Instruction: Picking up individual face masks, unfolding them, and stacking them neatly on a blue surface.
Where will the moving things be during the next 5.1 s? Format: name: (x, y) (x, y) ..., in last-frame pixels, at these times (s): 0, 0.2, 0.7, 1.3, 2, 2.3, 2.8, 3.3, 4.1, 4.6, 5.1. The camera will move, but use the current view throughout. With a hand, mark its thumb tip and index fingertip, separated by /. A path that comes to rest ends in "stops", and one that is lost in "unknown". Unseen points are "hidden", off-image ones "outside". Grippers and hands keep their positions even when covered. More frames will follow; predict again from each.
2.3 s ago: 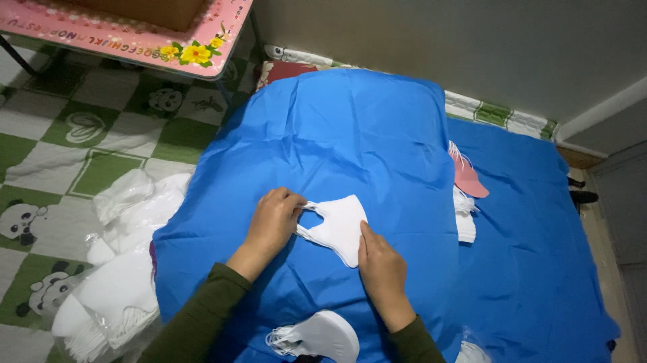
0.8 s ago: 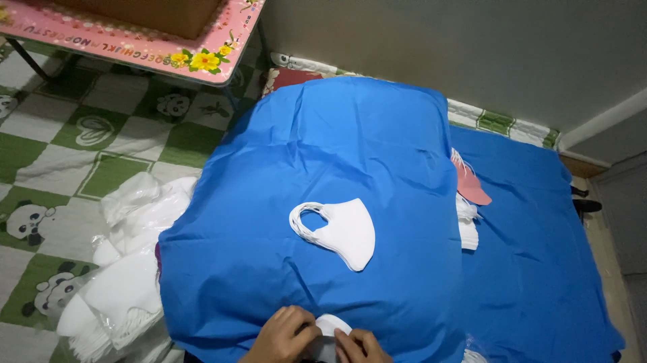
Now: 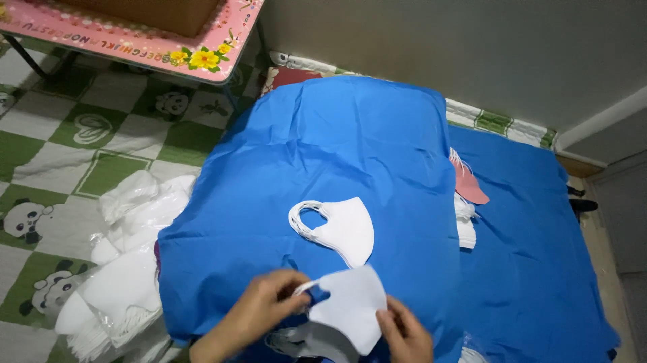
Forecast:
white face mask: (352, 306) (359, 267) (350, 227) (344, 226) (347, 229) (347, 229) (347, 229) (347, 229) (347, 229) hidden hidden
white face mask: hidden (332, 333) (332, 333) (332, 333) (332, 333) (332, 333) (326, 339) (323, 346) (337, 324) (355, 230) (346, 225)
left hand: (307, 301)/(311, 294) (311, 246)/(319, 232) (313, 204)/(316, 194) (303, 210)/(310, 195) (310, 252)/(312, 242) (319, 330)/(328, 318) (317, 331)/(322, 322) (317, 341)/(319, 331) (312, 324)/(312, 318) (313, 202)/(318, 192) (302, 209)/(310, 192)
right hand: (381, 319)/(384, 304) (387, 279)/(398, 255) (372, 234)/(379, 215) (365, 233)/(372, 215) (379, 252)/(386, 232) (364, 323)/(361, 302) (337, 344)/(346, 333) (341, 350)/(337, 335) (357, 339)/(360, 316) (377, 235)/(383, 213) (372, 225)/(374, 208)

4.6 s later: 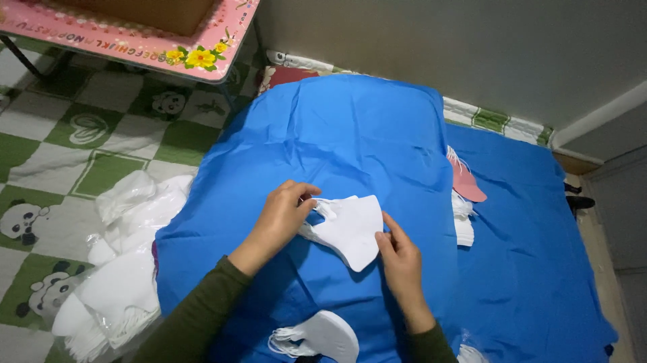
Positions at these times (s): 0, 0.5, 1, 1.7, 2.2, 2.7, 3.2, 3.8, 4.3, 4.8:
white face mask: (356, 231) (347, 226) (341, 226) (349, 229) (349, 229) (349, 229) (349, 229) hidden hidden hidden
white face mask: (332, 335) (332, 335) (332, 335) (332, 335) (335, 336) (327, 349) (343, 332) (356, 229) (344, 223) (341, 221)
left hand: (314, 203)/(319, 194) (302, 210)/(310, 193) (300, 209)/(308, 199) (321, 285)/(322, 269) (321, 327)/(328, 315) (326, 347)/(322, 342) (329, 346)/(337, 301) (315, 198)/(321, 190) (305, 202)/(311, 192) (299, 205)/(307, 195)
right hand: (378, 236)/(383, 214) (372, 226)/(374, 209) (366, 229)/(367, 211) (384, 260)/(391, 238) (348, 338)/(346, 323) (335, 350)/(336, 345) (371, 334)/(365, 317) (377, 243)/(381, 219) (365, 236)/(371, 216) (363, 236)/(370, 215)

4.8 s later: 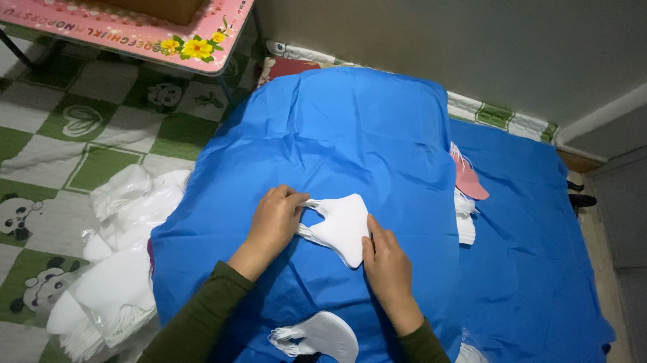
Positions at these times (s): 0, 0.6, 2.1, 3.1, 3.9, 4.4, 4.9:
white face mask: (331, 335) (331, 335) (327, 352) (330, 357) (365, 272) (336, 322) (366, 295)
left hand: (299, 207)/(307, 196) (307, 220)/(301, 185) (325, 343)/(324, 340) (326, 348)/(324, 345) (320, 254)/(322, 250) (295, 307)/(297, 302) (322, 290)/(328, 283)
right hand: (365, 239)/(372, 218) (382, 262)/(393, 239) (344, 348)/(342, 336) (341, 354)/(341, 350) (393, 280)/(403, 258) (364, 340)/(365, 333) (399, 301)/(401, 291)

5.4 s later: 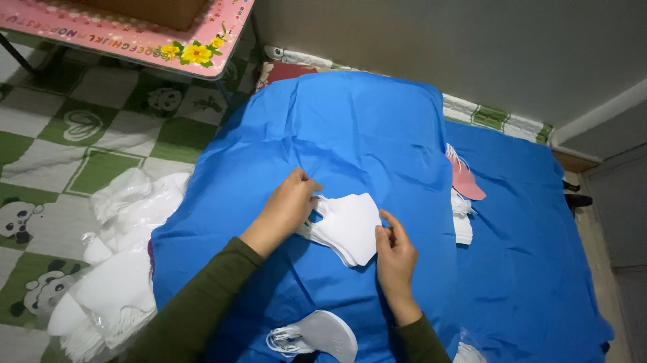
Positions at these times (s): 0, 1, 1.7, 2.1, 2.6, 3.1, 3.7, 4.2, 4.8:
white face mask: (353, 226) (338, 229) (345, 229) (345, 229) (345, 229) (345, 229) (345, 229) (345, 229) hidden
white face mask: (330, 334) (330, 334) (330, 334) (328, 339) (325, 339) (328, 350) (361, 311) (364, 248) (343, 225)
left hand: (313, 201)/(319, 189) (296, 208)/(307, 203) (306, 222)/(302, 190) (322, 337)/(329, 325) (314, 330)/(324, 317) (324, 343)/(318, 339) (310, 298)/(318, 293) (314, 222)/(323, 210) (303, 203)/(313, 191)
right hand: (377, 229)/(381, 212) (363, 229)/(363, 213) (343, 333)/(342, 309) (339, 339)/(338, 325) (337, 346)/(335, 330) (342, 349)/(337, 339) (393, 320)/(394, 301) (390, 263)/(401, 236) (365, 229)/(366, 213)

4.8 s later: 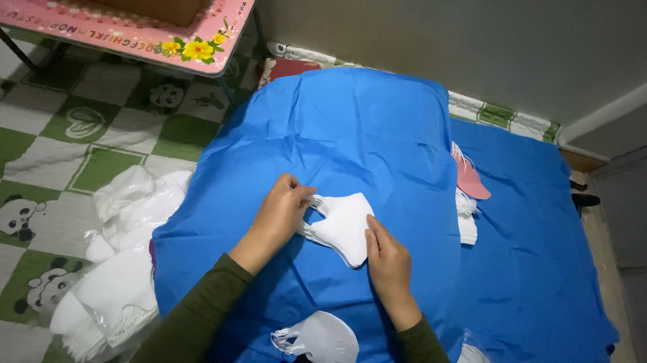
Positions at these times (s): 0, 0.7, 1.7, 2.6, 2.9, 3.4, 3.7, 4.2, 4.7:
left hand: (306, 204)/(316, 192) (305, 208)/(306, 191) (320, 329)/(323, 321) (321, 343)/(322, 342) (320, 336)/(327, 323) (320, 335)/(328, 318) (317, 334)/(326, 316) (316, 334)/(324, 322) (320, 338)/(327, 326)
right hand: (368, 231)/(369, 214) (364, 237)/(371, 218) (342, 341)/(341, 326) (340, 342)/(352, 340) (341, 347)/(342, 329) (341, 344)/(343, 333) (344, 343)/(344, 323) (344, 343)/(344, 326) (342, 341)/(341, 333)

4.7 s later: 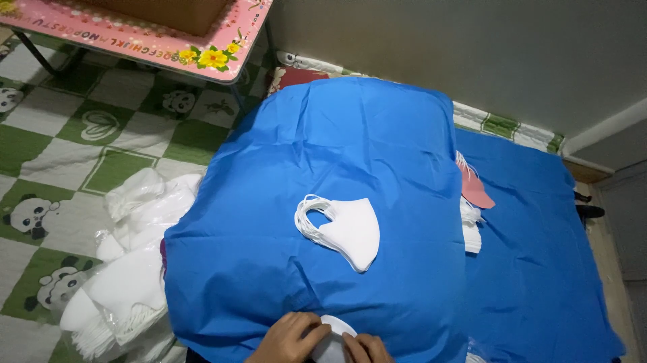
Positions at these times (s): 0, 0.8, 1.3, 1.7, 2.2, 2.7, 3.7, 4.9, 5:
white face mask: (333, 346) (336, 356) (379, 295) (376, 229) (358, 229) stops
white face mask: hidden hidden (338, 337) (338, 337) (338, 337) (338, 337) (332, 339) (333, 352) (336, 345)
left hand: (324, 340)/(331, 328) (327, 352)/(327, 348) (328, 282)/(333, 277) (331, 200)/(337, 193) (314, 206)/(322, 191) (308, 212)/(317, 201) (323, 330)/(330, 316) (331, 348)/(324, 344) (335, 352)/(334, 332)
right hand: (346, 345)/(345, 336) (347, 352)/(346, 348) (407, 313)/(410, 291) (397, 241)/(401, 218) (377, 235)/(376, 218) (372, 236)/(370, 221) (344, 345)/(344, 328) (343, 351)/(342, 348) (352, 350)/(349, 345)

